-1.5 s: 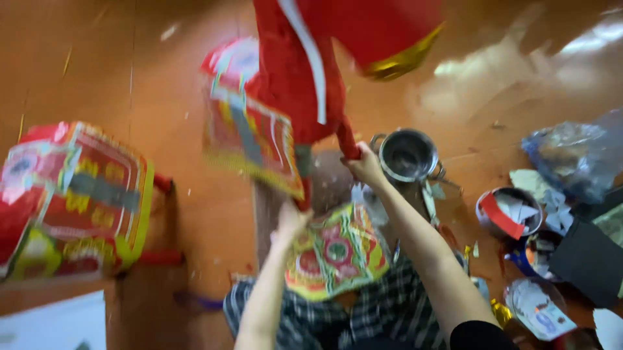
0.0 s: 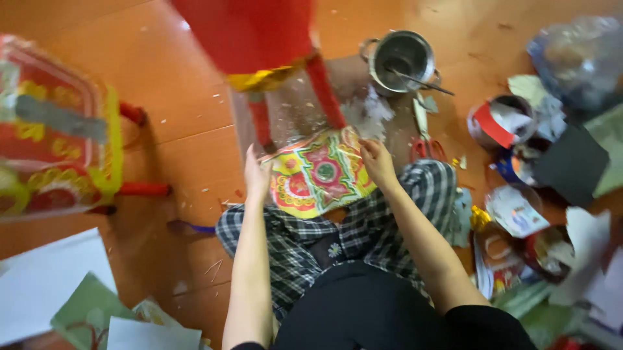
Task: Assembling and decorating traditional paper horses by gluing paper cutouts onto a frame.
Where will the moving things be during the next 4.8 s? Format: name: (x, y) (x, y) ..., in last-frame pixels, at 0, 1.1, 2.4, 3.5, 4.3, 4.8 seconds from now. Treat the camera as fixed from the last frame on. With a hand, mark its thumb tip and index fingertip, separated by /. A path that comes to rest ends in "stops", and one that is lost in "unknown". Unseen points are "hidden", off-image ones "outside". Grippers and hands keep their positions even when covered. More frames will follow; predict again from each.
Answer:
pack of colorful paper cutouts: (316, 175) (314, 187) (309, 169) stops
thin glue brush: hidden hidden (394, 81) (374, 153) (347, 151) (406, 93)
left hand: (275, 162)/(253, 145) (264, 197)/(264, 192) (289, 179)/(281, 172) (284, 200)/(272, 176) (282, 198)/(270, 178) (280, 197)/(270, 180)
right hand: (363, 150)/(360, 142) (596, 221)/(597, 219) (404, 99)/(398, 97) (400, 153)/(394, 155) (368, 158)/(366, 149) (426, 105)/(428, 105)

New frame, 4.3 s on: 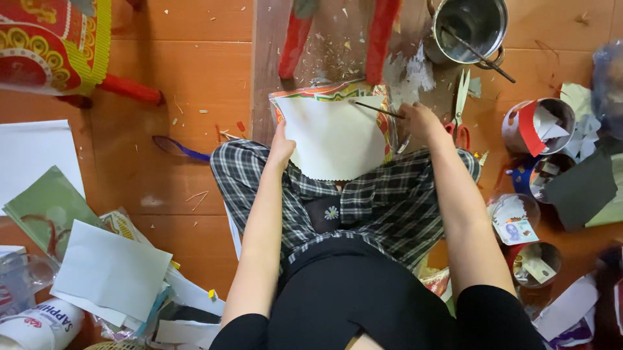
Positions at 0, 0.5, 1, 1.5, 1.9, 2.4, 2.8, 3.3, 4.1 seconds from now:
thin glue brush: (378, 110) (468, 58) (451, 36) (444, 51) (411, 96) (330, 114) (301, 108) (304, 112) (362, 125)
left hand: (294, 143)/(285, 117) (292, 142)/(285, 120) (291, 140)/(282, 115) (298, 126)/(287, 108) (296, 133)/(285, 112) (291, 139)/(287, 115) (288, 134)/(290, 118) (294, 130)/(292, 119) (280, 112)/(285, 116)
right hand: (398, 124)/(400, 113) (487, 80)/(488, 81) (480, 32)/(478, 35) (445, 72)/(443, 64) (437, 113)/(432, 104) (352, 127)/(346, 120) (324, 125)/(321, 118) (325, 132)/(322, 127) (399, 151)/(396, 146)

